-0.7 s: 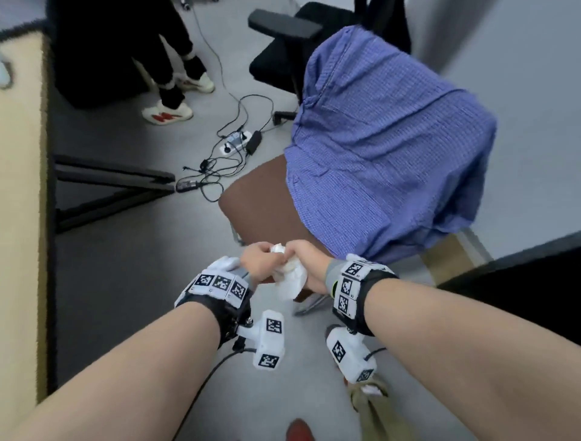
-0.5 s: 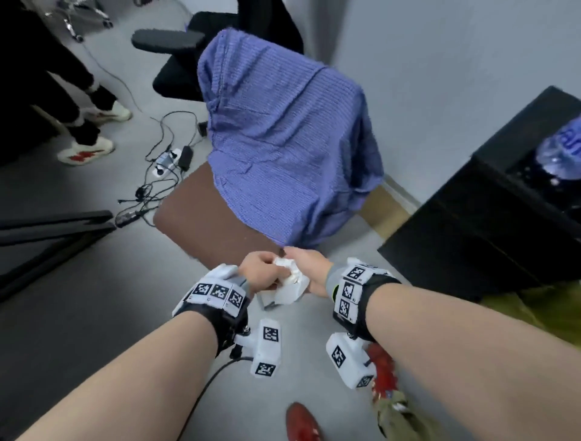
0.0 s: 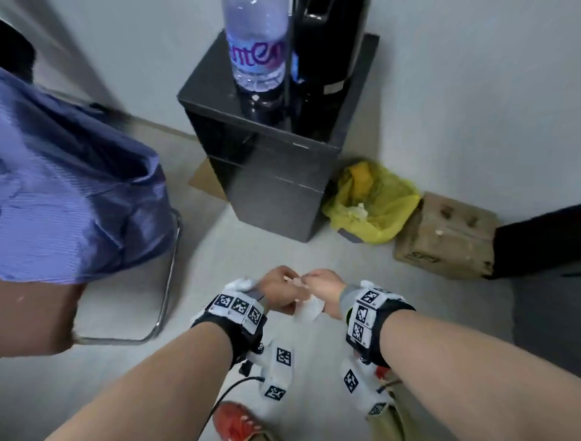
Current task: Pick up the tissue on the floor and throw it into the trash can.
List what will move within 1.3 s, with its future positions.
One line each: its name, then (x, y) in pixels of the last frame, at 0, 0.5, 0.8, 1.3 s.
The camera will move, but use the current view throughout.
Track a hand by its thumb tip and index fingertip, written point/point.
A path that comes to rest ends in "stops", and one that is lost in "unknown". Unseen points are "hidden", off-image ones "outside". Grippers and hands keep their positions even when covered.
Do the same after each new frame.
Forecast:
crumpled white tissue: (308, 304) (397, 234) (401, 194) (397, 183)
left hand: (307, 299)/(302, 283) (399, 234)/(392, 225) (399, 199)/(381, 185) (380, 201)/(362, 192)
right hand: (299, 284)/(297, 283) (400, 222)/(391, 226) (403, 195)/(404, 194) (397, 179)/(404, 184)

